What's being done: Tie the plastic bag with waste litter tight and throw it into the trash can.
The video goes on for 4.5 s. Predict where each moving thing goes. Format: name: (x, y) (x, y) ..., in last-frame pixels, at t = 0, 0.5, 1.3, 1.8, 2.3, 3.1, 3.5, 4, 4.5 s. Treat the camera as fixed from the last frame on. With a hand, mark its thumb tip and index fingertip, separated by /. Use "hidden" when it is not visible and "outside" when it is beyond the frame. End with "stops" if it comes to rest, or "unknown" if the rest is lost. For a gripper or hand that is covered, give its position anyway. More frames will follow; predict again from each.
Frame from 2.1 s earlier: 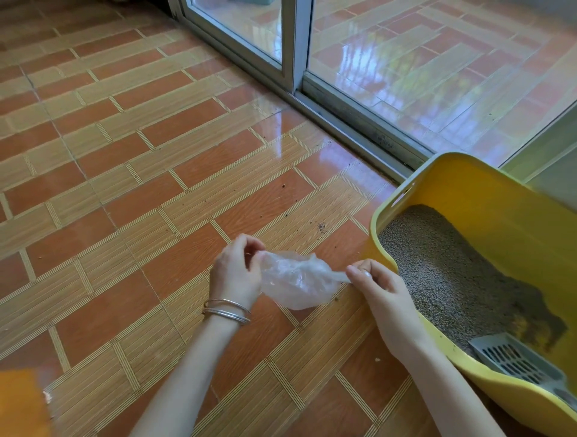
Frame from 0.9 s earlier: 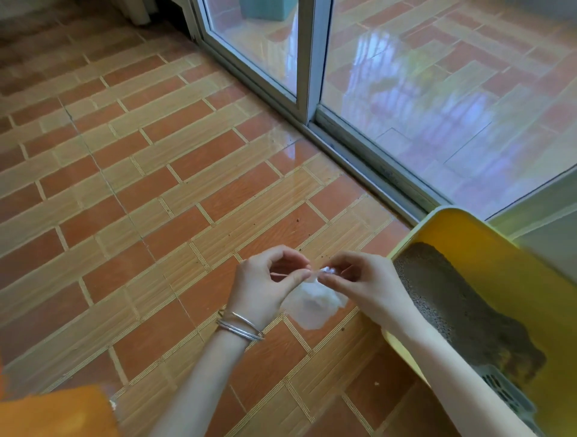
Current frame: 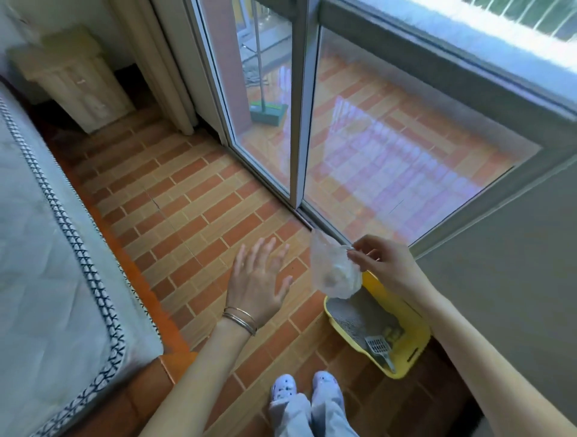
small translucent plastic waste bag: (334, 268) (339, 301) (382, 330) (349, 389) outside outside outside hidden hidden
left hand: (288, 275)/(281, 250) (285, 304)/(279, 274) (354, 317)/(348, 278) (321, 356)/(335, 323) outside outside outside unknown
right hand: (346, 252)/(349, 254) (353, 290)/(355, 287) (398, 325)/(402, 318) (371, 412)/(372, 414) outside outside unknown

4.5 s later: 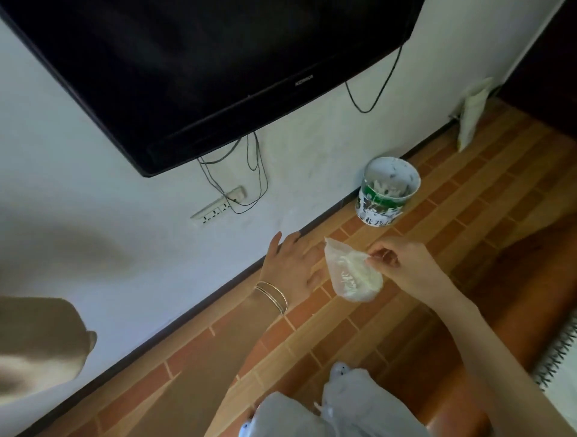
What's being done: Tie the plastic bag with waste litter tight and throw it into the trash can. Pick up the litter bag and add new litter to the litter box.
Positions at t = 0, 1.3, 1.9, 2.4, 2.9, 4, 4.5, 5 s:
small translucent plastic waste bag: (352, 273) (450, 160) (429, 137) (421, 151) (421, 151) (421, 151) hidden hidden
left hand: (321, 272)/(318, 247) (432, 130)/(427, 123) (446, 112)/(434, 113) (441, 106)/(423, 111) (468, 72)/(454, 69) (540, 53)/(525, 52) outside/(574, 42) (576, 46)/(568, 42)
right hand: (368, 264)/(365, 257) (494, 115)/(492, 115) (468, 94)/(464, 96) (451, 107)/(447, 100) (482, 75)/(481, 59) (559, 64)/(561, 45) outside outside

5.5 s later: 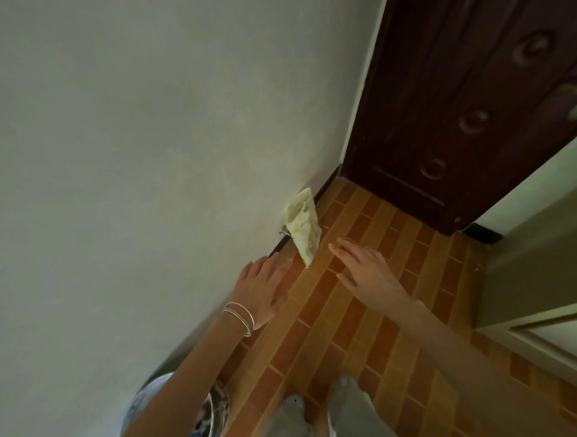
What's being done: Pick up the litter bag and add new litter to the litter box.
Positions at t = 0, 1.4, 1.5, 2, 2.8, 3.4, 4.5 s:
cream and yellow cat litter bag: (302, 226) (302, 226) (302, 226) (302, 226) (296, 213) (308, 188) (314, 338)
left hand: (287, 288)/(287, 263) (323, 165)/(315, 169) (322, 161)/(314, 165) (311, 189)/(305, 181) (309, 206)/(299, 199) (322, 170)/(301, 160) (337, 358)/(317, 364)
right hand: (336, 269)/(331, 239) (348, 150)/(338, 141) (344, 147)/(335, 138) (321, 183)/(312, 177) (312, 198)/(311, 196) (316, 156)/(314, 155) (329, 347)/(327, 348)

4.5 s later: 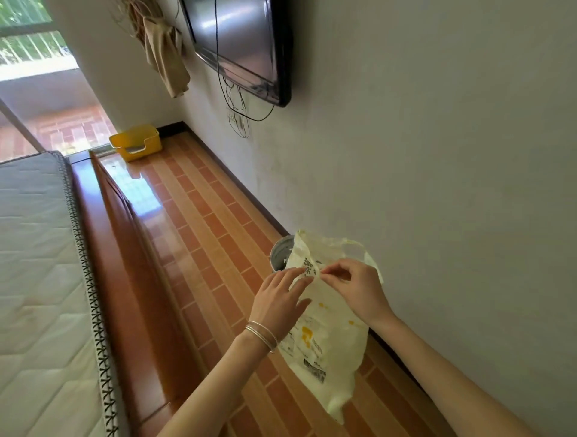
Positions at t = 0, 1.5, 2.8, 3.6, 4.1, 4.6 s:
cream and yellow cat litter bag: (325, 324) (193, 184) (144, 116) (107, 99) (96, 82) (90, 67)
left hand: (309, 306)/(310, 281) (183, 170)/(175, 172) (136, 108)/(129, 110) (96, 81)/(90, 81) (82, 65)/(78, 64) (77, 54)/(74, 52)
right hand: (320, 276)/(320, 272) (176, 160)/(173, 149) (135, 89)/(133, 67) (103, 100)/(111, 94) (91, 81)/(101, 81) (87, 66)/(89, 66)

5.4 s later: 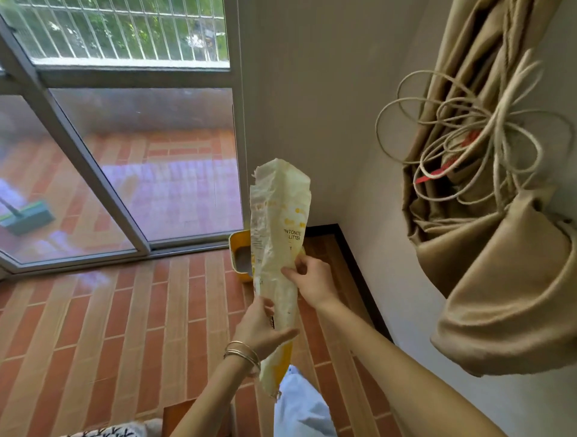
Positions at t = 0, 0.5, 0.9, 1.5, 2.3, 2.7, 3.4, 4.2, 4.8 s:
cream and yellow cat litter bag: (277, 266) (284, 204) (269, 191) (251, 200) (266, 230) (272, 229) (287, 231) (282, 231) (278, 228)
left hand: (299, 327)/(275, 307) (282, 244)/(281, 247) (270, 220)/(268, 219) (265, 219)/(261, 215) (271, 234)/(271, 234) (283, 255)/(281, 252) (287, 248)/(289, 249) (280, 231)/(280, 232) (279, 219)/(278, 219)
right hand: (282, 268)/(288, 273) (278, 211)/(282, 212) (281, 207)/(278, 205) (273, 250)/(273, 242) (283, 253)/(280, 250) (286, 246)/(285, 246) (295, 245)/(294, 244) (288, 230)/(289, 228) (288, 219)/(289, 220)

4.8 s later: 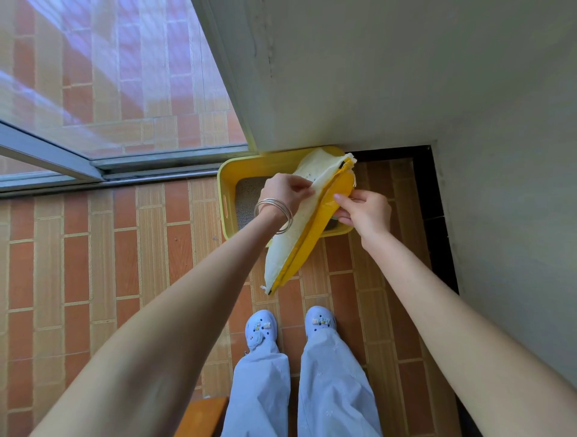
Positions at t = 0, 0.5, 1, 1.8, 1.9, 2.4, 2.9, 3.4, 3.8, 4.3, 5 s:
cream and yellow cat litter bag: (307, 214) (303, 208) (296, 220) (298, 213) (300, 217) (312, 227) (312, 242) (290, 255) (299, 234) (337, 278) outside
left hand: (312, 188)/(310, 183) (313, 169)/(310, 165) (306, 187)/(305, 183) (300, 243)/(297, 249) (305, 255)/(299, 262) (315, 236)/(301, 227) (302, 244)/(295, 232) (280, 232)/(275, 228) (287, 304)/(290, 298) (326, 350)/(317, 323) (423, 377)/(436, 368)
right hand: (337, 195)/(339, 193) (340, 183)/(342, 181) (332, 202)/(332, 200) (337, 194)/(331, 205) (327, 212)/(334, 213) (320, 271)/(320, 258) (321, 311)/(311, 304) (308, 321)/(301, 312) (326, 230)/(327, 224) (366, 280)/(366, 262) outside

